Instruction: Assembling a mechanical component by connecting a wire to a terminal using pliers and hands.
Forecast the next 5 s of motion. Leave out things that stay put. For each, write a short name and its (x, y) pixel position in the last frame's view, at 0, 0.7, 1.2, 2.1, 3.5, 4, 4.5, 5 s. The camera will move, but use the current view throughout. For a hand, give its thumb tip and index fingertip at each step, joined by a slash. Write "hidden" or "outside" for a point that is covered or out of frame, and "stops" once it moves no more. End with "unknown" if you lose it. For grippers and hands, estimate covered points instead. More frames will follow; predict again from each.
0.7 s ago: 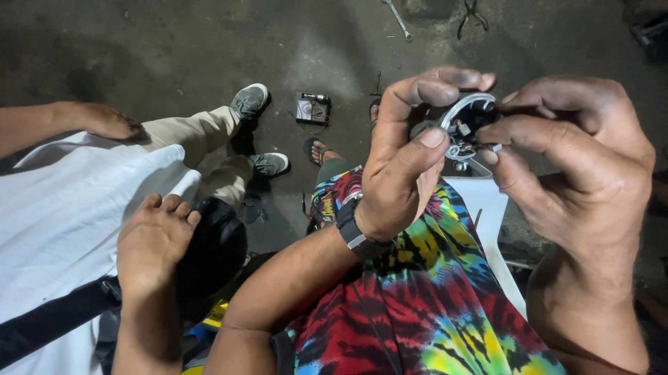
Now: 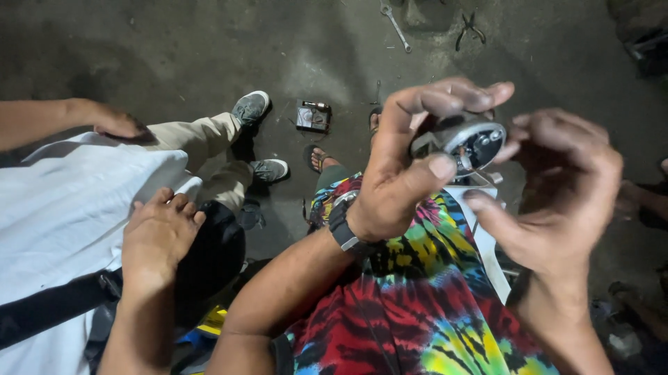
round metal motor end cap with wired brushes: (470, 144) (491, 143) (496, 150) (492, 152) (486, 144) (493, 143) (493, 137) (489, 141)
left hand: (448, 162)/(455, 111) (484, 198)/(457, 100) (495, 211)/(474, 107) (476, 197)/(475, 113) (477, 180)/(469, 99) (482, 184)/(471, 103) (479, 180)/(460, 98) (479, 186)/(464, 100)
right hand: (471, 199)/(537, 132) (474, 205)/(552, 126) (480, 202)/(559, 141) (508, 215)/(528, 200) (502, 203)/(513, 188) (506, 204)/(523, 188) (521, 196)/(525, 179) (507, 202)/(512, 182)

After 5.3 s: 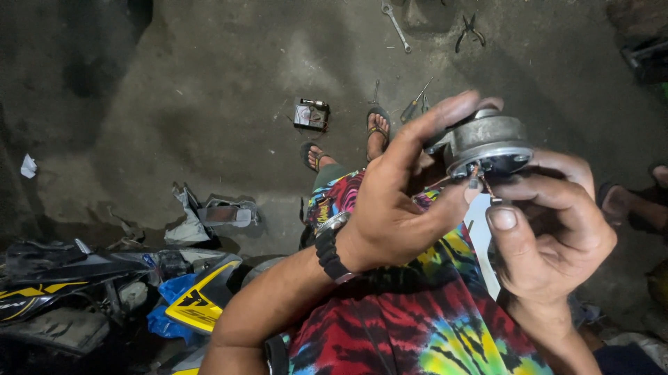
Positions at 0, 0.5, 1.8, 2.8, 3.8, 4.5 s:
left hand: (475, 184)/(468, 102) (465, 181)/(470, 112) (478, 193)/(460, 107) (472, 191)/(452, 111) (464, 174)/(442, 101) (462, 181)/(444, 108)
right hand: (501, 209)/(506, 187) (493, 212)/(503, 192) (517, 169)/(540, 164) (502, 168)/(517, 161) (483, 192)/(498, 171) (476, 194)/(494, 182)

